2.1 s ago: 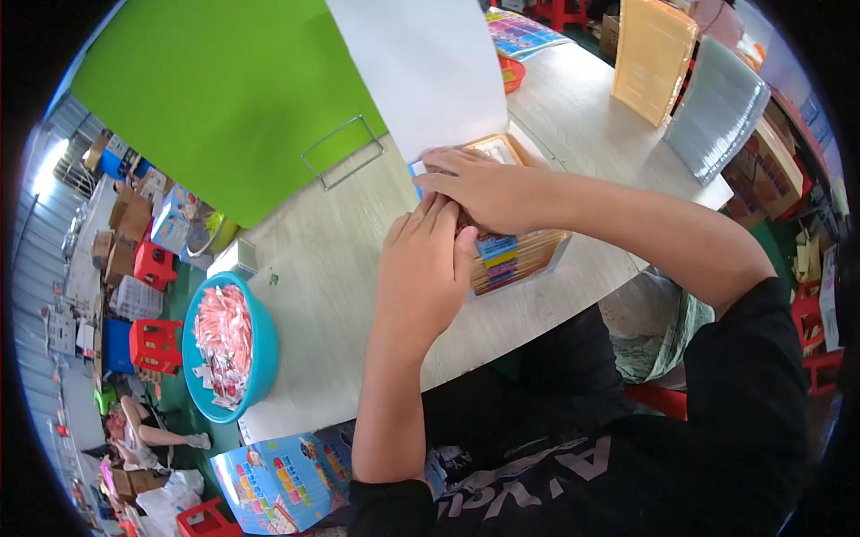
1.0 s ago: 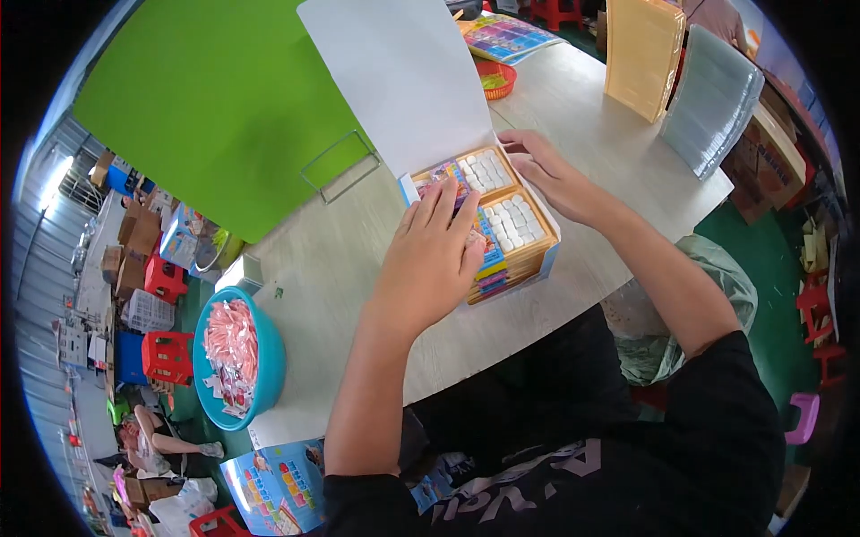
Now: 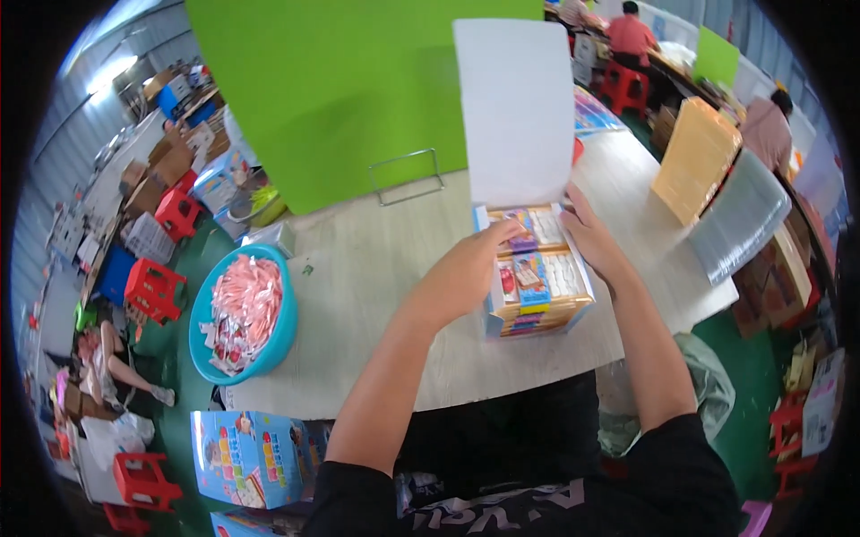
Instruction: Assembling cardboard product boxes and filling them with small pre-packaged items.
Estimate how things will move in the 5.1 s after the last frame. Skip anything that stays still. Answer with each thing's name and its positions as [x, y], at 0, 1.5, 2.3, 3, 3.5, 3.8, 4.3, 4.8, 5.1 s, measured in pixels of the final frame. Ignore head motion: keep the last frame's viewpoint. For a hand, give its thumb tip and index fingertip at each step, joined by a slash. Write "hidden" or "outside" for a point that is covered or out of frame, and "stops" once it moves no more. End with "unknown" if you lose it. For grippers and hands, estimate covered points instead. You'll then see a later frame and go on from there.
blue printed cardboard product box: [532, 268] [547, 275] [530, 263] [532, 260] [542, 252] [539, 254] [544, 263] stops
left hand: [498, 255]/[514, 230] [566, 312]/[547, 255] [561, 292]/[545, 248] [533, 309]/[511, 273] [538, 307]/[523, 273] [538, 306]/[524, 272] [537, 301]/[516, 280] [532, 313]/[512, 283] [530, 303]/[513, 277]
right hand: [562, 212]/[561, 184] [578, 211]/[567, 200] [589, 288]/[572, 246] [583, 288]/[591, 227] [603, 280]/[622, 238] [598, 287]/[618, 242] [594, 292]/[602, 272] [608, 269]/[615, 275] [605, 274]/[612, 276]

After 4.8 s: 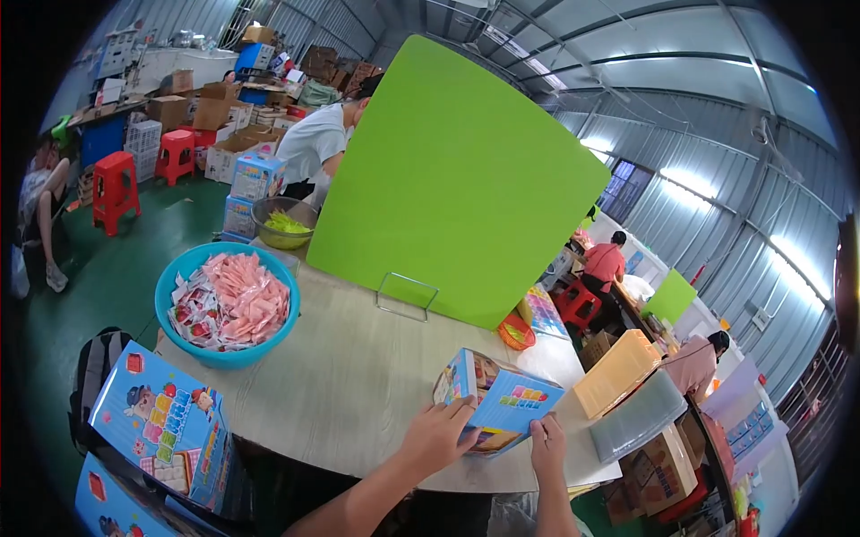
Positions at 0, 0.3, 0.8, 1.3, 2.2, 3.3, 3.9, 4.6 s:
left hand: [477, 433]/[472, 407] [480, 425]/[475, 403] [482, 422]/[474, 405] [470, 419]/[472, 406] [466, 416]/[464, 406] [468, 416]/[484, 373] [462, 419]/[501, 385] [463, 424]/[494, 399]
right hand: [533, 424]/[536, 430] [530, 427]/[534, 430] [522, 433]/[530, 428] [520, 432]/[530, 420] [526, 428]/[531, 413] [519, 434]/[520, 425] [517, 439]/[546, 405] [523, 439]/[544, 398]

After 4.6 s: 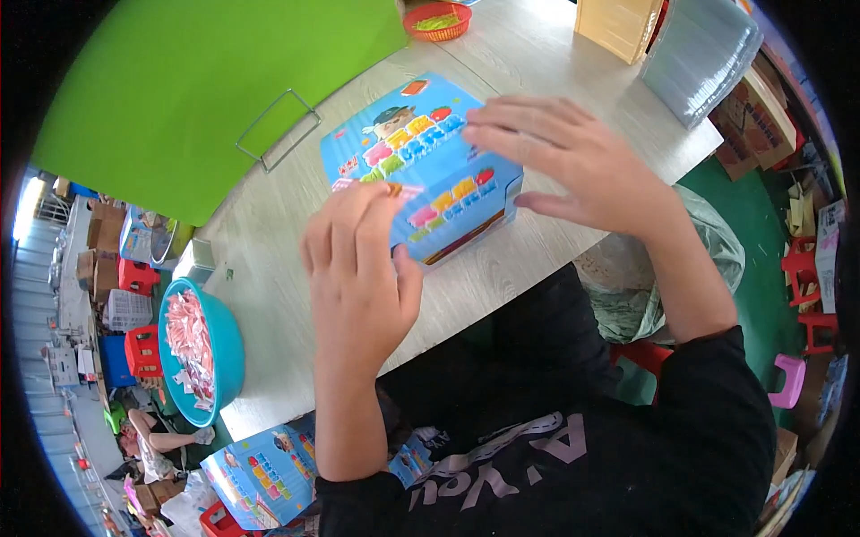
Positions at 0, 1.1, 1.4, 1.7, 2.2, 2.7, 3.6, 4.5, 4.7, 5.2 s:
blue printed cardboard product box: [423, 164] [419, 164] [437, 151] [428, 143] outside outside [477, 533] hidden hidden hidden
left hand: [399, 249]/[391, 192] [454, 252]/[426, 213] [405, 193]/[345, 185] [422, 205]/[383, 189] outside outside outside [510, 524]/[505, 521] outside outside
right hand: [529, 179]/[486, 106] [516, 188]/[484, 159] [526, 156]/[519, 105] [512, 163]/[501, 121] outside outside [381, 483]/[359, 475] [443, 481]/[436, 481] [436, 471]/[428, 469] [464, 470]/[452, 466]

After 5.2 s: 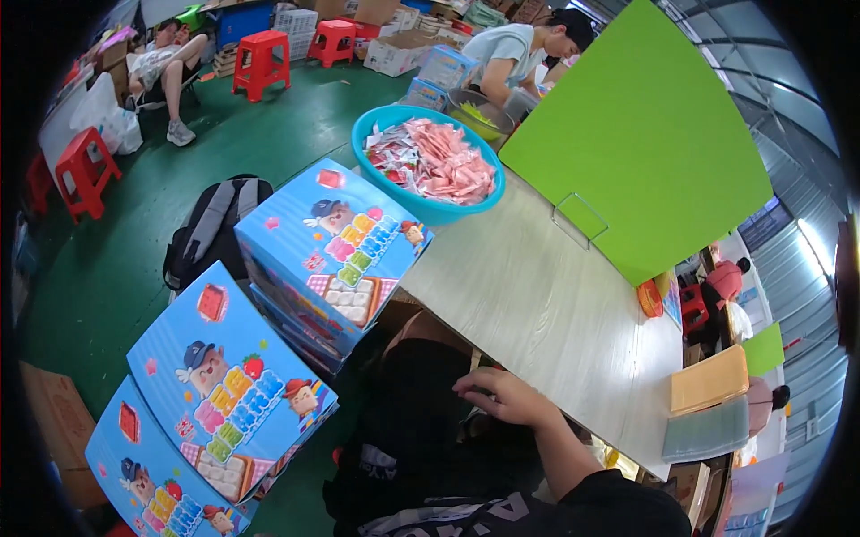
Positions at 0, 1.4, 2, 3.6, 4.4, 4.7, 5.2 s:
left hand: outside [545, 235]/[544, 226] [545, 229]/[541, 213] [552, 231]/[546, 207] [531, 224]/[536, 216] [536, 226]/[539, 218] [548, 235]/[552, 222]
right hand: [468, 393]/[457, 385] [567, 253]/[570, 245] [572, 254]/[574, 249] [580, 262]/[587, 251] [548, 336]/[554, 327] [579, 402]/[583, 391] [748, 361]/[758, 350]

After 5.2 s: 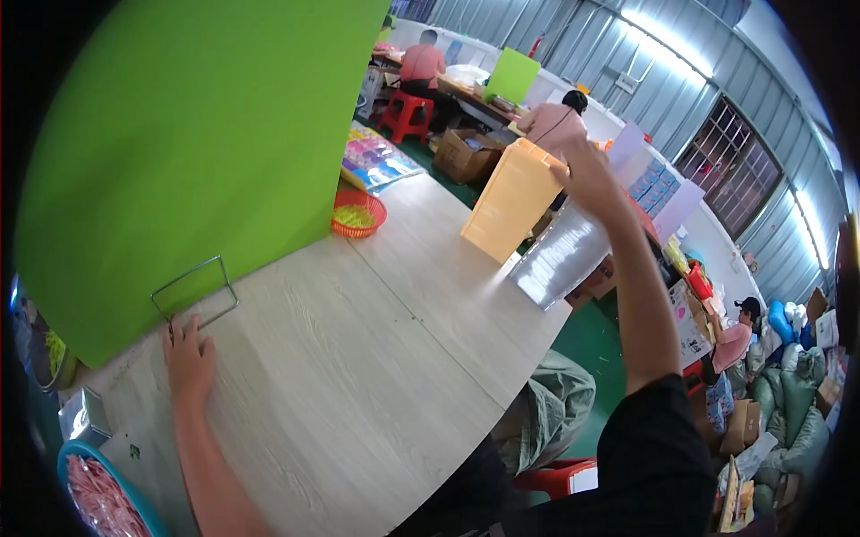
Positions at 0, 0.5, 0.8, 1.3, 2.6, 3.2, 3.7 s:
small bunch of orange plastic trays: [537, 154] [542, 157] [537, 156] [536, 159] [275, 299] stops
left hand: [205, 342]/[194, 318] [195, 348]/[188, 323] [189, 347]/[183, 324] [193, 348]/[186, 326] [262, 301]/[239, 265] [259, 299]/[234, 271] [271, 296]/[244, 268]
right hand: [558, 171]/[559, 147] [531, 179]/[537, 143] [528, 180]/[528, 141] [528, 173]/[530, 137] [276, 306]/[279, 282] [283, 300]/[272, 284] [290, 290]/[279, 281]

